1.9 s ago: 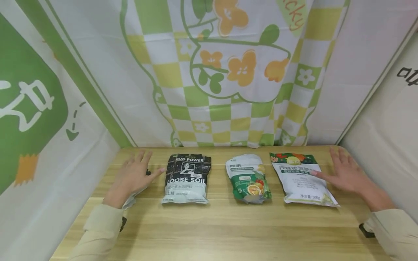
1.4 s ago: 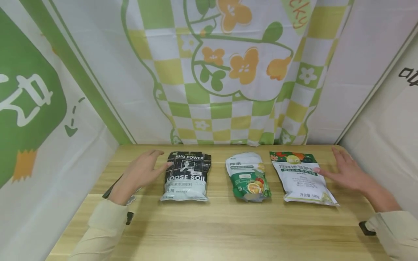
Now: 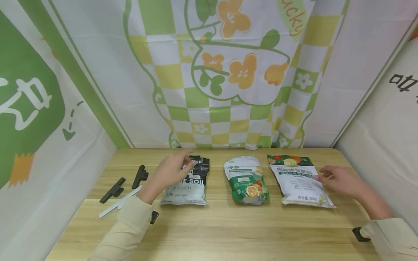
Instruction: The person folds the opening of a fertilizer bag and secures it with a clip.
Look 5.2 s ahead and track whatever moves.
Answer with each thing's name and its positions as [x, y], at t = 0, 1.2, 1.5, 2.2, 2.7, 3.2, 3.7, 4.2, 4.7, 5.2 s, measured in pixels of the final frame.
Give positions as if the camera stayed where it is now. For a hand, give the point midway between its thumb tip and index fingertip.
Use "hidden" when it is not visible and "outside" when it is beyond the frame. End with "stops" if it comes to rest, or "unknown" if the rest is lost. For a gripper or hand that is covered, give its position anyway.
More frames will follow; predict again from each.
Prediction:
left hand: [191, 156] [225, 158] [233, 161] [249, 161] [262, 166] [271, 168] [271, 175] [275, 176] [276, 179] [280, 178]
right hand: [309, 173] [312, 176] [312, 177] [310, 179] [308, 181] stops

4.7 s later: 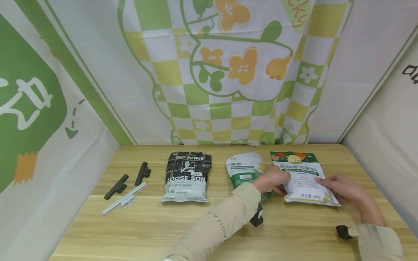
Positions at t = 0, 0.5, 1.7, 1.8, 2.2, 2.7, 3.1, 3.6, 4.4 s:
white fertilizer bag with green floral top: [304, 178] [304, 178] [306, 174] [306, 174] [301, 171] [293, 168] [283, 171] [269, 173] [258, 178]
left hand: [279, 176] [283, 176] [282, 176] [282, 175] [276, 171] [267, 170] [256, 173] [244, 176] [233, 184]
right hand: [310, 182] [310, 181] [311, 172] [311, 171] [308, 168] [303, 167] [291, 172] [280, 176] [269, 185]

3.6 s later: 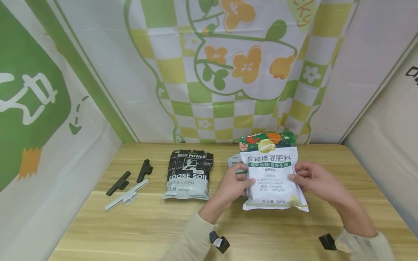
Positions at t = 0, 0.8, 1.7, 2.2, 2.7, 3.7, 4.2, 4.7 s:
white fertilizer bag with green floral top: [271, 173] [259, 177] [253, 185] [254, 191] [256, 197] stops
left hand: [246, 175] [235, 182] [229, 190] [227, 197] [229, 200] [238, 192] [235, 187] [222, 194]
right hand: [281, 175] [271, 184] [270, 194] [267, 198] [271, 201] [266, 194] stops

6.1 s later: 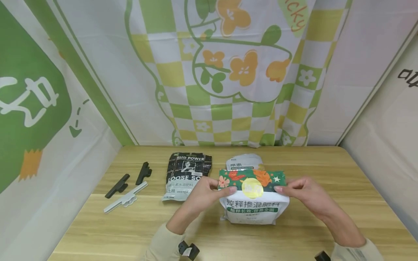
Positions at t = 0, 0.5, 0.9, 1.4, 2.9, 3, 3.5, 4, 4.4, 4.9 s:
white fertilizer bag with green floral top: [253, 198] [253, 199] [253, 198] [252, 197] [251, 202] [251, 202] [250, 200] [249, 200] [248, 203] [246, 209]
left hand: [221, 193] [219, 193] [220, 191] [218, 192] [227, 184] [227, 185] [229, 188] [226, 188] [225, 188] [222, 190]
right hand: [274, 193] [277, 195] [276, 191] [275, 192] [266, 185] [266, 186] [263, 189] [264, 185] [263, 187] [260, 191]

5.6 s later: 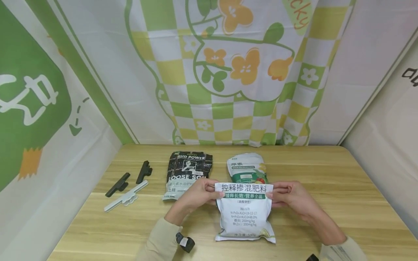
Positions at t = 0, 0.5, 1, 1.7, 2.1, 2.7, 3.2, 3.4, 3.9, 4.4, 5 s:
left hand: [220, 192] [219, 192] [217, 194] [213, 184] [208, 178] [189, 157] [168, 150] [163, 150] [153, 153] [144, 169] [143, 171]

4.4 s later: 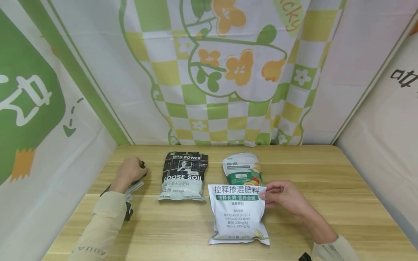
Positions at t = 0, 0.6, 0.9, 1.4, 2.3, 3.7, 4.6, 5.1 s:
black bag clip: [142, 166] [142, 167] [142, 166] [142, 166] hidden [139, 162] [150, 151] [168, 149]
left hand: [140, 170] [139, 172] [138, 171] [139, 170] [141, 170] [139, 165] [149, 154] [164, 149]

